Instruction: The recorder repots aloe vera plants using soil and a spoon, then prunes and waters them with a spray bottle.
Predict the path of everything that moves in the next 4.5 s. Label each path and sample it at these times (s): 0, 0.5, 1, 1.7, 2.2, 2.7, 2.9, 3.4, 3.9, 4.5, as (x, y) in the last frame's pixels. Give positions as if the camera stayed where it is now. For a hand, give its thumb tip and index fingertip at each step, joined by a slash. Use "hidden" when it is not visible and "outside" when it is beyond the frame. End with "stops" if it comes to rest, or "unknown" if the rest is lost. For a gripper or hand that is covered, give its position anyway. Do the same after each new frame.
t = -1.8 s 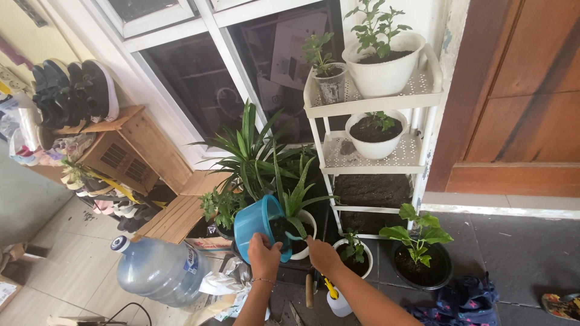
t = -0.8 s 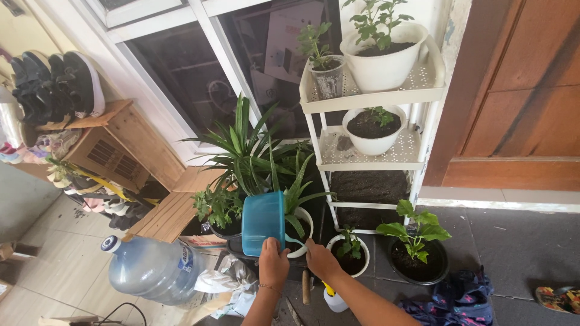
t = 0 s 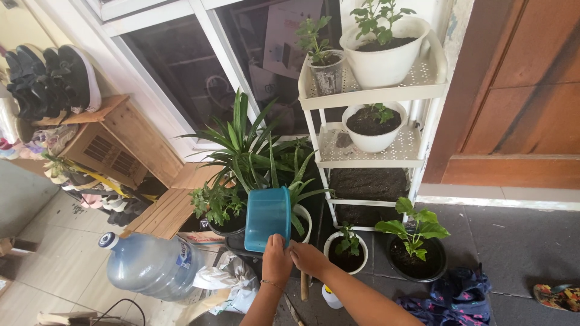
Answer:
blue plastic bowl: (268, 219) (271, 218) (263, 219) (272, 223) (280, 222) (256, 222) (245, 233) (192, 271) outside outside
light blue plastic spoon: (295, 242) (297, 238) (290, 235) hidden hidden (281, 232) (271, 237) (236, 264) (242, 304) outside
left hand: (289, 247)/(282, 243) (291, 246)/(284, 242) (285, 248)/(272, 249) (283, 261)/(276, 259) (284, 263)/(279, 259) (276, 256)/(261, 259) (263, 268)/(249, 271) (217, 301)/(206, 303) outside outside
right hand: (291, 251)/(292, 251) (305, 243)/(306, 242) (306, 246)/(307, 242) (284, 249)/(283, 241) (299, 244)/(299, 239) (294, 240)/(295, 238) (288, 244)/(285, 239) (250, 265)/(246, 259) (243, 300)/(236, 302) outside

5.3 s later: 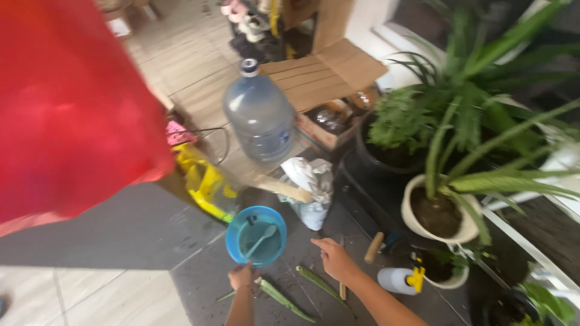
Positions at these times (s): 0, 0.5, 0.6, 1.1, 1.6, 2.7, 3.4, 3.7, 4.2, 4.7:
blue plastic bowl: (256, 236) (258, 237) (267, 226) stops
aloe vera plant: (458, 178) (458, 178) (458, 178) (458, 178) (432, 176) (432, 172) (414, 185) stops
left hand: (249, 260)/(240, 265) (263, 246)/(236, 244) (281, 239)/(258, 230) (366, 221)/(355, 201) (423, 197)/(428, 175) (442, 189)/(447, 172) (428, 191)/(436, 181) (427, 201)/(438, 187) (427, 201)/(435, 190) (419, 203)/(432, 188)
right hand: (323, 252)/(311, 240) (346, 245)/(336, 231) (352, 244)/(342, 228) (396, 235)/(390, 222) (427, 230)/(422, 220) (418, 215)/(410, 197) (424, 217)/(421, 207) (433, 202)/(430, 189) (426, 203)/(430, 183) (433, 191)/(429, 178)

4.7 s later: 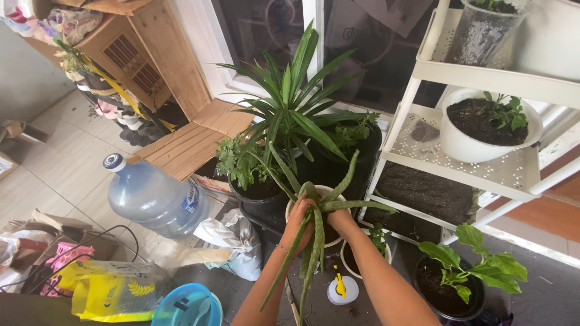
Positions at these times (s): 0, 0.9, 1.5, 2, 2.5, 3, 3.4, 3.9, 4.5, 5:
left hand: (311, 222)/(314, 205) (325, 210)/(322, 195) (319, 227)/(322, 201) (321, 219)/(304, 192) (323, 223)/(315, 198) (320, 231)/(317, 205) (322, 231)/(317, 203) (314, 225)/(309, 205) (307, 232)/(302, 218) (311, 233)/(308, 215)
right hand: (321, 205)/(315, 194) (310, 234)/(302, 229) (328, 228)/(327, 220) (323, 235)/(315, 230) (334, 233)/(324, 230) (325, 225)/(320, 214) (324, 222)/(320, 207) (325, 219)/(324, 212) (326, 220)/(326, 211) (327, 227)/(326, 220)

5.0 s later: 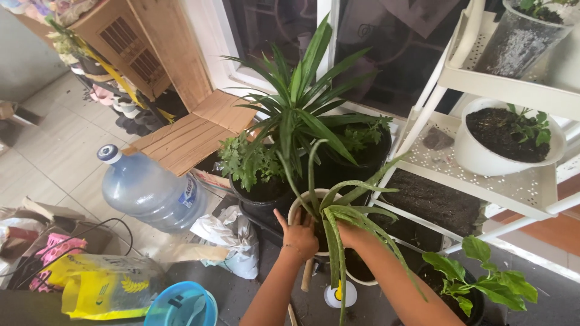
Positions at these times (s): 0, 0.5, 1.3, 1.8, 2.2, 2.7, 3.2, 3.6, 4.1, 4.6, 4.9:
aloe vera plant: (327, 210) (326, 208) (322, 207) (322, 207) (324, 204) (324, 204) (315, 206) (312, 207) (317, 211) stops
left hand: (312, 237)/(310, 217) (309, 237)/(314, 224) (317, 243)/(313, 224) (321, 250)/(314, 235) (309, 244)/(305, 227) (309, 246)/(297, 219) (305, 233)/(303, 203) (313, 226)/(300, 203) (318, 222)/(306, 202) (326, 224)/(310, 200) (327, 226)/(311, 200)
right hand: (329, 232)/(329, 224) (327, 241)/(324, 229) (334, 240)/(328, 233) (329, 245)/(324, 234) (333, 242)/(330, 233) (335, 222)/(340, 209) (324, 231)/(322, 206) (335, 229)/(317, 210) (344, 228)/(329, 222) (332, 246)/(338, 249) (334, 228)/(328, 218)

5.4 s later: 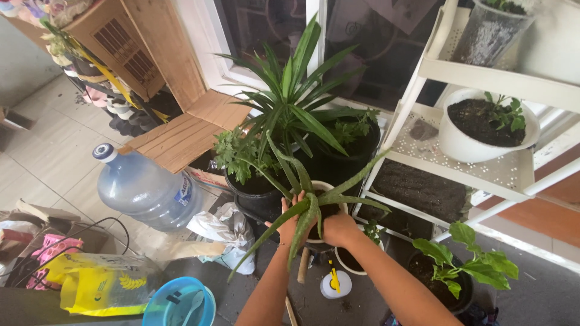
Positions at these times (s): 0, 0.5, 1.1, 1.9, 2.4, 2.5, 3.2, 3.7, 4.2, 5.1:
aloe vera plant: (312, 198) (312, 198) (310, 199) (311, 197) (308, 199) (308, 198) (319, 189) stops
white plant pot with soil: (317, 213) (317, 213) (317, 213) (317, 213) (311, 212) (312, 211) (322, 202) (326, 199) (327, 201) (329, 205)
left hand: (321, 215)/(304, 191) (319, 216)/(303, 190) (316, 217)/(301, 193) (318, 222)/(301, 193) (293, 226)/(279, 209) (293, 225)/(280, 207) (303, 215)/(292, 199) (306, 215)/(293, 198) (303, 246)/(295, 230) (310, 217)/(290, 197)
right hand: (325, 233)/(332, 237) (323, 215)/(319, 206) (308, 204)/(312, 195) (308, 196)/(307, 191) (332, 217)/(329, 216) (332, 223)/(327, 217) (346, 210)/(341, 202) (349, 208)/(343, 202) (343, 211)/(344, 204) (345, 233)/(342, 231)

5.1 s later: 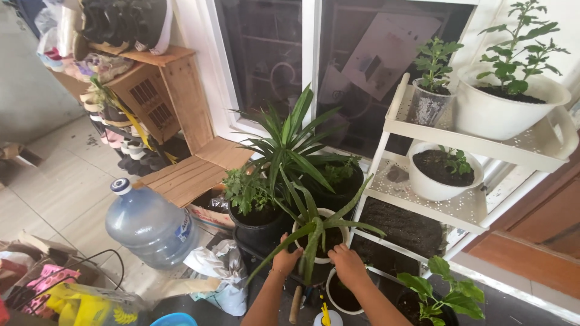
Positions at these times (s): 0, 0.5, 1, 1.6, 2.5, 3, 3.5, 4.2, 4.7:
left hand: (303, 249)/(285, 231) (304, 228)/(286, 208) (299, 234)/(287, 211) (311, 226)/(297, 208) (298, 251)/(289, 240) (305, 266)/(303, 252) (322, 258)/(319, 254) (347, 306)/(348, 293) (370, 317)/(367, 299)
right hand: (335, 262)/(332, 260) (336, 261)/(331, 258) (340, 265)/(332, 262) (333, 262)/(327, 259) (334, 258)/(328, 253) (330, 238)/(332, 234) (334, 237)/(332, 229) (363, 301)/(357, 290) (391, 321)/(386, 309)

